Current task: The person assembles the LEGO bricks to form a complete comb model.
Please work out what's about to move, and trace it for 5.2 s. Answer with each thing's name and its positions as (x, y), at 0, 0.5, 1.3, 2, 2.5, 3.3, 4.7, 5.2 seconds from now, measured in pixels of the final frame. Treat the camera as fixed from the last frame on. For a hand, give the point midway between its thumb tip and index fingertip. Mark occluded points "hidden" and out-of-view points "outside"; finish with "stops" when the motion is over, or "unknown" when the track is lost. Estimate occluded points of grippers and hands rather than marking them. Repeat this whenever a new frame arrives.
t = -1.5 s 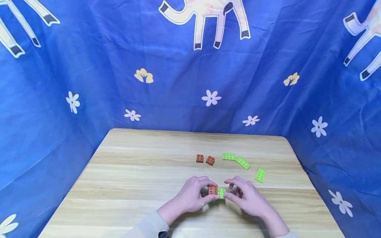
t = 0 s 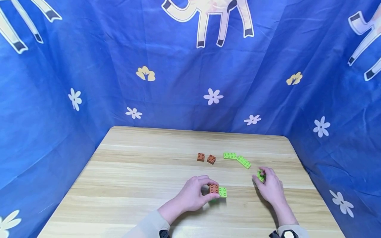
lime green 2x4 LEGO plate: (261, 175) (261, 174) (260, 172) (261, 170) (254, 167) (241, 169) (219, 185) (218, 186)
right hand: (247, 173) (251, 174) (251, 174) (253, 170) (246, 168) (232, 170) (209, 187) (208, 189)

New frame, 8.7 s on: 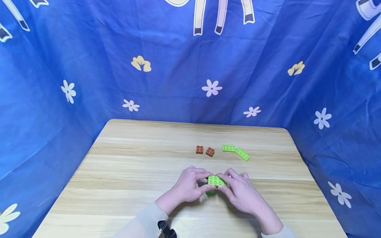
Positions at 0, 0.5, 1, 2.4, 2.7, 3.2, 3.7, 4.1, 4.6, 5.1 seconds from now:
left hand: (206, 184) (206, 181) (207, 182) (207, 182) (205, 178) (194, 160) (190, 153) stops

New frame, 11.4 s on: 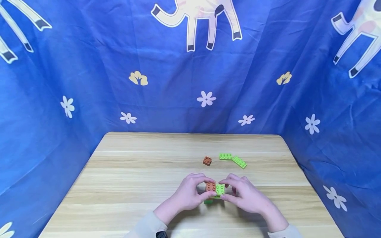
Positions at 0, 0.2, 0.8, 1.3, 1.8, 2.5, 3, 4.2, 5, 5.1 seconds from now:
lime green 2x4 LEGO plate: (239, 162) (239, 162) (239, 162) (239, 162) (239, 162) (240, 162) (240, 161) (241, 154) (230, 161) (229, 162)
right hand: (210, 192) (212, 191) (218, 185) (225, 174) (230, 167) (231, 162) (231, 162) (232, 155) (220, 162) (219, 163)

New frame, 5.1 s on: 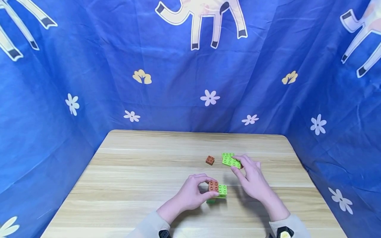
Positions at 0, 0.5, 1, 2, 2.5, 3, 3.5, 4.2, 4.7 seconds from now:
lime green 2x4 LEGO plate: (232, 162) (227, 169) (222, 177) (219, 184) stops
right hand: (222, 163) (216, 170) (212, 178) (208, 186) stops

